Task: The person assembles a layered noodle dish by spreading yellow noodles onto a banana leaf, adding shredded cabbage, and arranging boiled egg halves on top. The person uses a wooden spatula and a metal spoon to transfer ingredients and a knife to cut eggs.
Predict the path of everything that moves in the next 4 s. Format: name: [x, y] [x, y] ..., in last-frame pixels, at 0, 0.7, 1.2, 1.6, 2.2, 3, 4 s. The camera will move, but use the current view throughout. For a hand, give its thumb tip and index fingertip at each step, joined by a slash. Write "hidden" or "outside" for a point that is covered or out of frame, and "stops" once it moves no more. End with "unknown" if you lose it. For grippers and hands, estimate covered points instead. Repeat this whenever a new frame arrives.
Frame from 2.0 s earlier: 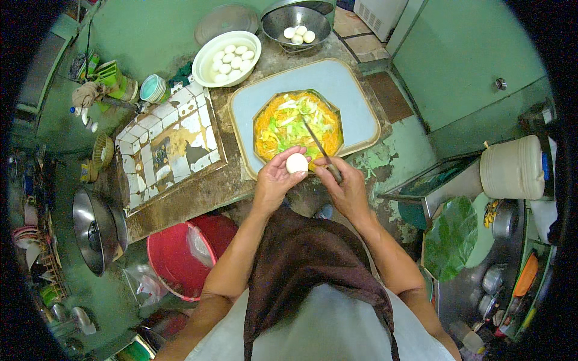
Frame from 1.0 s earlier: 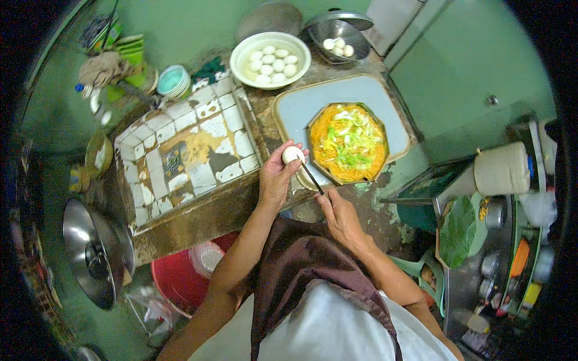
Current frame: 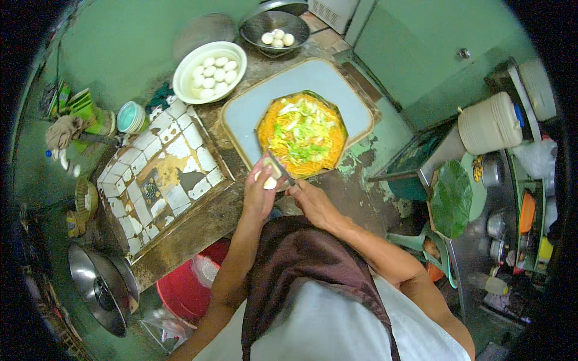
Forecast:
kitchen knife: [284, 173] [329, 174] [332, 163] [329, 181] [318, 187] [296, 186] [262, 181]
peeled boiled egg: [270, 176] [310, 165] [312, 162] [308, 168] [297, 169] [281, 170] [261, 155]
left hand: [270, 165]/[269, 154] [311, 159]/[309, 150] [313, 155]/[311, 148] [308, 162]/[308, 156] [300, 163]/[298, 156] [284, 165]/[286, 160] [267, 150]/[269, 147]
right hand: [294, 188]/[295, 190] [339, 191]/[337, 178] [342, 174]/[336, 169] [337, 192]/[333, 183] [325, 197]/[321, 188] [299, 199]/[299, 189] [260, 191]/[261, 184]

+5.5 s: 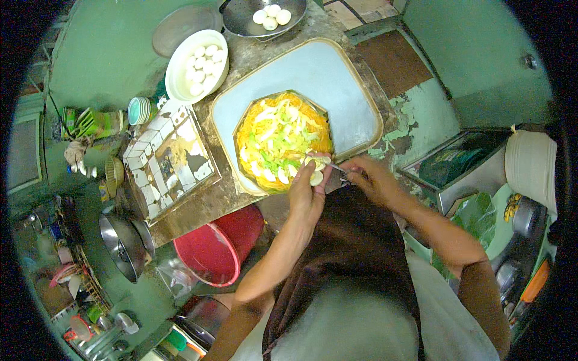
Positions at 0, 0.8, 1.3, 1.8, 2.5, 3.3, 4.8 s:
kitchen knife: [337, 167] [328, 130] [325, 118] [327, 134] [315, 149] [352, 147] [270, 204]
peeled boiled egg: [315, 170] [314, 149] [311, 135] [304, 148] [298, 165] hidden [264, 177]
left hand: [312, 163]/[313, 154] [308, 142]/[309, 135] [305, 130]/[305, 123] [296, 144]/[297, 134] [290, 156]/[294, 149] [229, 111]/[233, 120] [262, 179]/[267, 164]
right hand: [351, 174]/[345, 165] [345, 132]/[339, 128] [342, 115]/[336, 111] [341, 135]/[334, 130] [331, 156]/[327, 151] [353, 169]/[348, 165] [279, 220]/[279, 207]

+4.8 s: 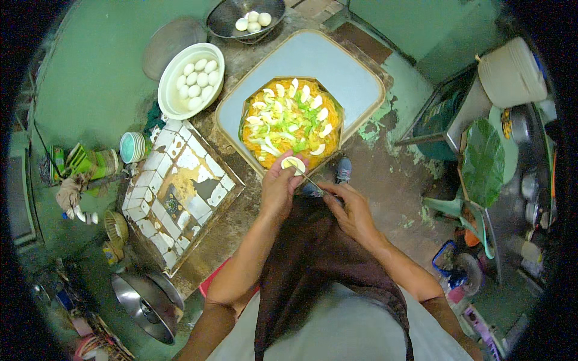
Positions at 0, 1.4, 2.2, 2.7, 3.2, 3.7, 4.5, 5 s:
kitchen knife: [313, 183] [279, 191] [321, 152] [322, 155] [319, 120] [316, 114] [309, 152] [298, 157]
peeled boiled egg: [293, 165] [265, 167] [298, 139] [294, 141] [296, 127] [293, 127] [289, 145] [279, 149]
left hand: [293, 166]/[291, 153] [265, 166]/[269, 157] [294, 137]/[299, 130] [292, 140]/[292, 132] [294, 128]/[294, 121] [292, 128]/[292, 123] [287, 146]/[289, 138] [275, 148]/[279, 142]
right hand: [329, 196]/[323, 183] [281, 205]/[279, 194] [330, 165]/[327, 153] [333, 160]/[328, 152] [335, 126]/[329, 126] [333, 115]/[326, 113] [323, 170]/[320, 164] [307, 176]/[305, 167]

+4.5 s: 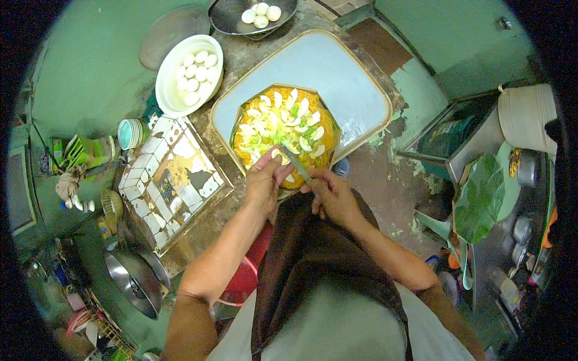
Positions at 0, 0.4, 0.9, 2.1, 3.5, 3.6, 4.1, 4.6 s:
kitchen knife: [299, 168] [287, 171] [270, 174] [332, 125] [275, 54] [301, 55] [380, 118] [375, 105]
peeled boiled egg: [280, 157] [270, 159] [258, 155] [240, 169] hidden hidden hidden hidden
peeled boiled egg: [248, 16] [248, 16] [248, 16] [248, 16] [248, 16] [248, 16] [248, 16] [264, 20]
left hand: [278, 159]/[281, 149] [266, 159]/[271, 152] [255, 156]/[261, 150] [240, 173]/[236, 168] [253, 186]/[257, 181] [243, 163]/[245, 159] [265, 29]/[248, 26] [272, 35]/[266, 25]
right hand: [310, 189]/[308, 180] [293, 192]/[293, 181] [274, 193]/[273, 183] [344, 136]/[337, 129] [286, 69]/[288, 67] [299, 64]/[298, 60] [384, 138]/[380, 136] [376, 124]/[371, 120]

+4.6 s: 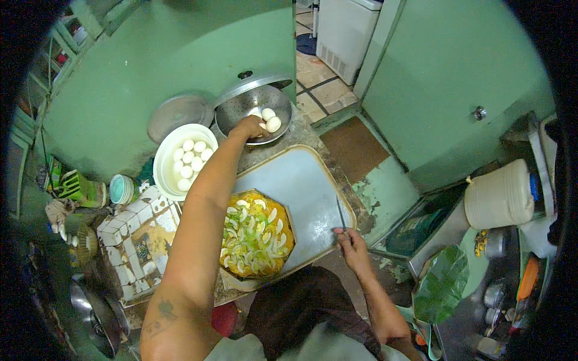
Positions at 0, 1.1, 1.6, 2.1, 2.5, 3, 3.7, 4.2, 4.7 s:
kitchen knife: [342, 219] [244, 267] [243, 262] [237, 270] [241, 257] [255, 289] [266, 285] [266, 290] [271, 271]
peeled boiled egg: [260, 125] [210, 262] [208, 263] [205, 274] [208, 278] [237, 284] [249, 284] [249, 280] [254, 272]
left hand: [265, 138]/[262, 125] [231, 257]/[233, 233] [227, 257]/[231, 236] [219, 263]/[224, 243] [222, 270]/[225, 261] [241, 274]/[247, 258] [250, 275]/[254, 263] [252, 271]/[253, 261] [253, 263]/[255, 254]
right hand: [341, 236]/[337, 232] [247, 286]/[250, 279] [243, 276]/[251, 272] [236, 280]/[244, 277] [238, 276]/[239, 269] [265, 307]/[263, 292] [277, 300]/[274, 288] [277, 298]/[274, 287] [281, 288]/[278, 279]

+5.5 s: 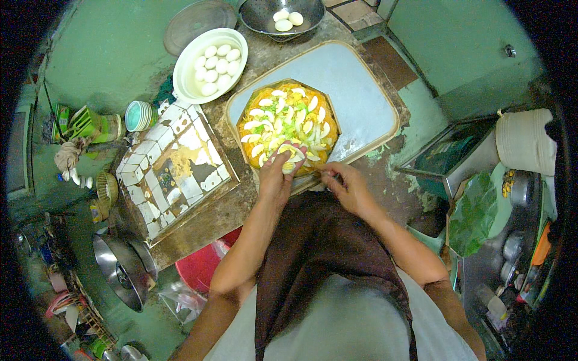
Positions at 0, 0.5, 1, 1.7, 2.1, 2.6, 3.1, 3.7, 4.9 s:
kitchen knife: [314, 169] [309, 160] [296, 143] [292, 176] [294, 165] [327, 123] [345, 82] [343, 85] hidden
peeled boiled egg: [289, 158] [286, 153] [279, 145] [265, 166] [273, 165] [255, 127] [289, 31] [287, 42] [287, 42]
left hand: [287, 153]/[288, 144] [285, 146]/[284, 137] [277, 137]/[275, 130] [265, 159]/[264, 150] [269, 157]/[272, 147] [253, 117]/[258, 107] [297, 30]/[297, 27] [223, 125]/[229, 134] unknown
right hand: [326, 176]/[322, 164] [321, 166]/[316, 159] [315, 154]/[310, 150] [305, 178]/[300, 170] [308, 171]/[304, 163] [341, 143]/[338, 137] [358, 92]/[355, 84] [343, 107]/[338, 108] [333, 90]/[325, 92]

